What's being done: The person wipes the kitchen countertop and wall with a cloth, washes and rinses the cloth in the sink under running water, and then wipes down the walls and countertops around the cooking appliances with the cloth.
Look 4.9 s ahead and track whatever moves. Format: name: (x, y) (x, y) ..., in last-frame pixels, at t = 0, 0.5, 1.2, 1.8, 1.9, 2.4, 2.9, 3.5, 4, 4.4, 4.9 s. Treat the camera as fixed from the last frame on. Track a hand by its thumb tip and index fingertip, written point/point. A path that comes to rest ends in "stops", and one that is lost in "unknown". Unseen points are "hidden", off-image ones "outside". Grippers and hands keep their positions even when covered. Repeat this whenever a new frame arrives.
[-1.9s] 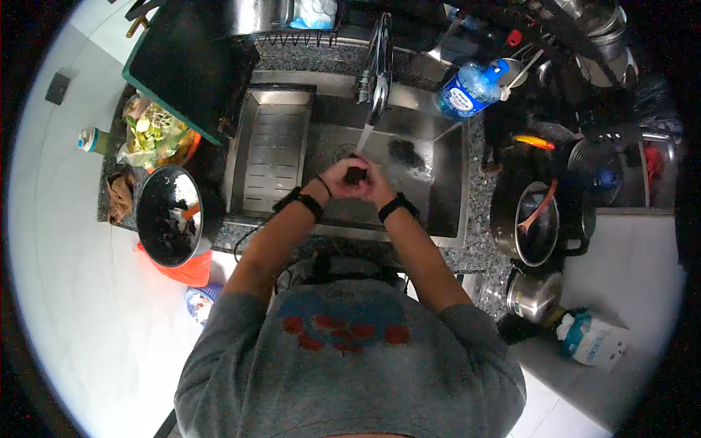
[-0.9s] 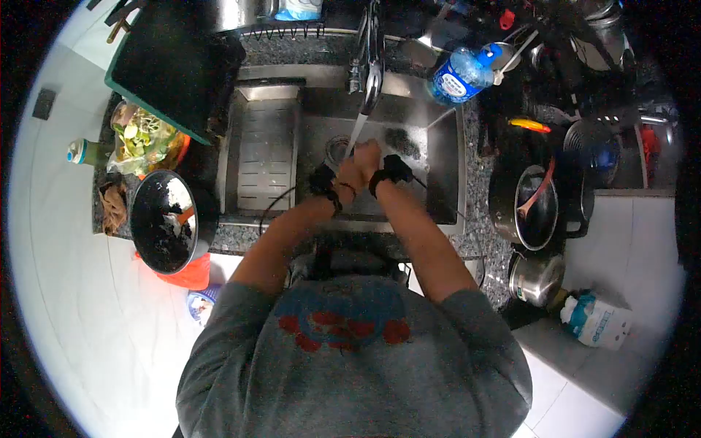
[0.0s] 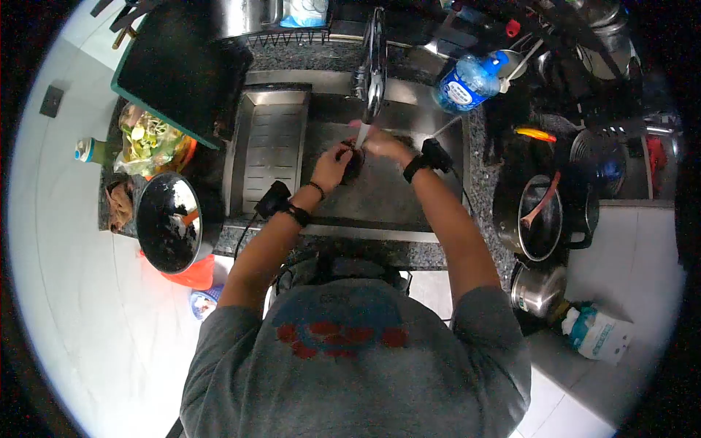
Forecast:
dark brown cloth: (350, 163) (343, 153) (353, 170) (362, 176) (366, 177) (353, 180) (340, 183) (349, 175) (343, 163) (342, 154) (330, 162)
left hand: (349, 154)/(346, 150) (354, 135)/(368, 145) (362, 155)/(364, 160) (367, 164)/(366, 168) (376, 169)/(375, 173) (373, 186)/(366, 181) (347, 172)/(337, 165) (343, 132)/(342, 136) (331, 125)/(339, 127) (327, 113)/(340, 117) (321, 123)/(325, 122)
right hand: (356, 141)/(355, 123) (346, 164)/(346, 155) (363, 154)/(351, 152) (364, 148)/(359, 158) (366, 147)/(364, 159) (357, 162)/(358, 152) (345, 103)/(347, 93) (381, 140)/(381, 129) (370, 148)/(370, 131) (360, 168)/(371, 153) (371, 150)/(374, 139)

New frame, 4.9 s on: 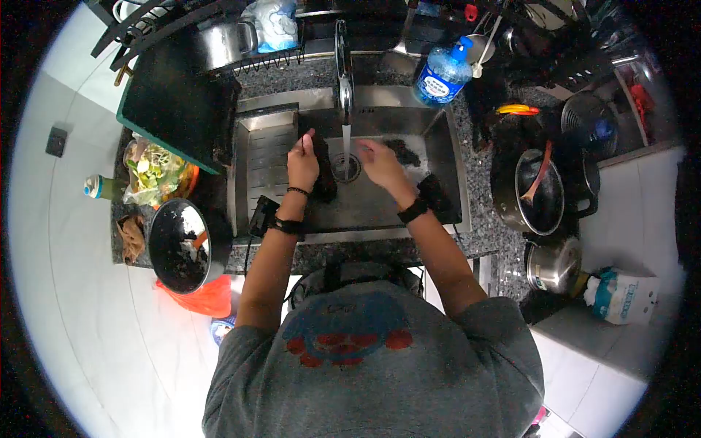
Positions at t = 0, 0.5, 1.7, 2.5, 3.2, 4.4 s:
dark brown cloth: (322, 170) (330, 167) (357, 165) (357, 176) (354, 169) (366, 184)
left hand: (308, 135)/(312, 134) (313, 132)/(324, 132) (343, 156)/(352, 163) (358, 165)/(365, 165) (354, 170)/(355, 178) (377, 196)/(372, 198)
right hand: (359, 153)/(361, 142) (362, 135)/(362, 119) (368, 144)/(373, 141) (362, 169)/(356, 161) (348, 149)/(338, 160) (358, 152)/(362, 168)

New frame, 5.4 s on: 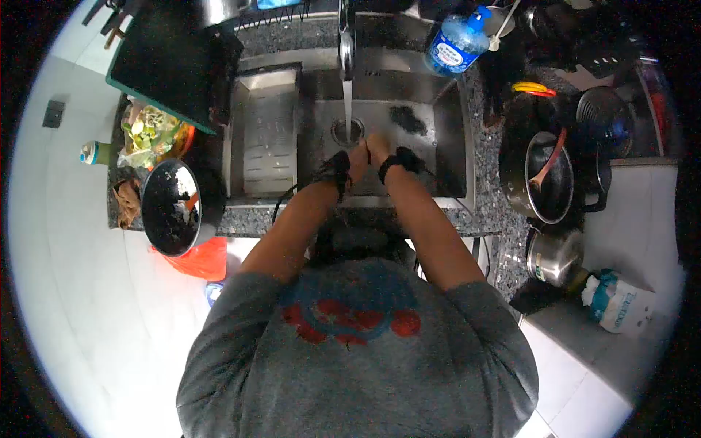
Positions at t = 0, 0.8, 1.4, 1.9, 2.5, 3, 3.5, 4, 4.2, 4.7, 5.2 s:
dark brown cloth: hidden (336, 126) (452, 302) (433, 429) outside outside (583, 393) (599, 356) (600, 366) hidden hidden
left hand: (371, 163)/(367, 158) (331, 125)/(319, 118) (448, 285)/(449, 273) (452, 436)/outside outside/(444, 436) (527, 412)/(542, 402) (542, 414)/(558, 412) stops
right hand: (360, 136)/(363, 134) (359, 78)/(363, 68) (460, 322)/(477, 320) (413, 437)/(416, 408) outside outside (586, 400)/(586, 385) (609, 361)/(614, 354) (604, 367)/(608, 359) unknown

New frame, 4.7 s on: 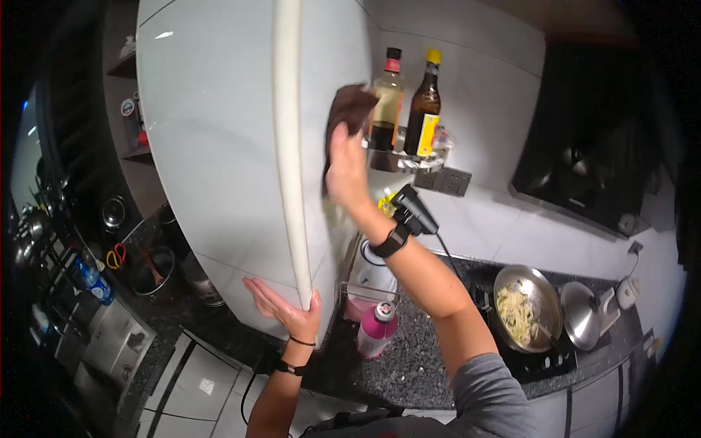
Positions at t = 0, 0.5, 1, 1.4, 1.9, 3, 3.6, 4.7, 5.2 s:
dark brown cloth: (346, 120) (363, 77) (295, 185) (318, 209) (342, 234) (466, 167) (462, 167) (423, 264) (407, 280)
right hand: (342, 126)/(340, 109) (367, 66)/(356, 72) (316, 199)/(299, 160) (274, 29)/(274, 7) (368, 238)/(355, 226) (471, 173)/(465, 166) (465, 172)/(460, 166) (430, 254)/(429, 256) (408, 283)/(414, 276)

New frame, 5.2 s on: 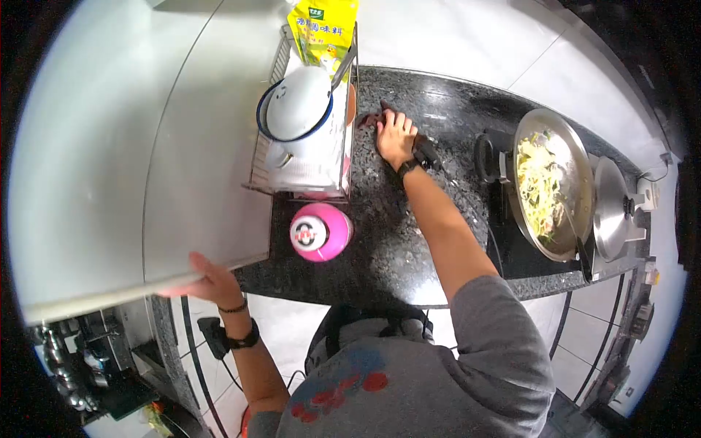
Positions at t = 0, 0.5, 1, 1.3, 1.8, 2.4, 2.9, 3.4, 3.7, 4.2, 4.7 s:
dark brown cloth: (379, 120) (410, 94) (446, 80) (373, 85) (386, 193) (365, 249) (362, 227) (432, 263) (412, 298) (331, 213) (323, 141)
pink bottle with white cap: (320, 232) (320, 232) (320, 232) (320, 232) (320, 232) (309, 256) (280, 291) (271, 292) (274, 285) (277, 280) (278, 288)
wire rack with enamel mug and seasoning pouch: (307, 126) (307, 126) (307, 126) (307, 126) (307, 126) (307, 126) (333, 131) (417, 172) (424, 185) stops
left hand: (191, 250)/(148, 279) (187, 262)/(154, 287) (194, 263)/(174, 270) (183, 258)/(153, 294) (346, 279)/(285, 268) (339, 275)/(291, 255) (311, 301)/(261, 285) (303, 307)/(261, 284) (303, 305)/(256, 281) (301, 300)/(260, 275) (305, 300)/(283, 279)
right hand: (380, 125)/(388, 113) (413, 96)/(420, 92) (451, 80)/(458, 80) (373, 88)/(373, 84) (393, 203)/(391, 200) (352, 238)/(366, 200) (377, 204)/(379, 201) (448, 240)/(448, 238) (426, 288)/(432, 287) (309, 231)/(314, 209) (298, 151)/(306, 131)

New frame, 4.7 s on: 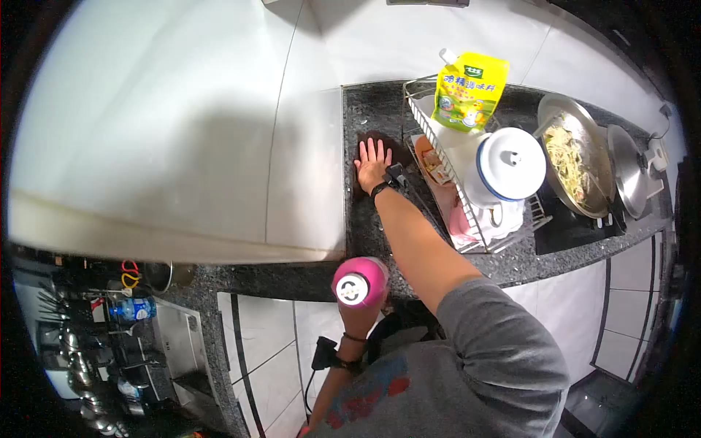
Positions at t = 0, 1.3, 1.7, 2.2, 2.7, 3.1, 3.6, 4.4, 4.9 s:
dark brown cloth: (378, 149) (380, 172) (396, 227) (381, 167) (377, 114) (361, 101) (351, 117) (330, 128) (334, 121)
left hand: (387, 291)/(364, 272) (389, 287)/(372, 272) (388, 289)/(349, 267) (388, 293)/(373, 278) (384, 294)/(361, 270) (388, 295)/(362, 270) (387, 293)/(363, 271) (389, 287)/(373, 265) (393, 288)/(377, 267)
right hand: (356, 160)/(362, 141) (365, 176)/(358, 165) (382, 240)/(379, 220) (360, 172)/(363, 154) (354, 115)/(360, 102) (363, 93)/(367, 93) (345, 116)/(344, 114) (333, 121)/(337, 114) (332, 109)/(336, 109)

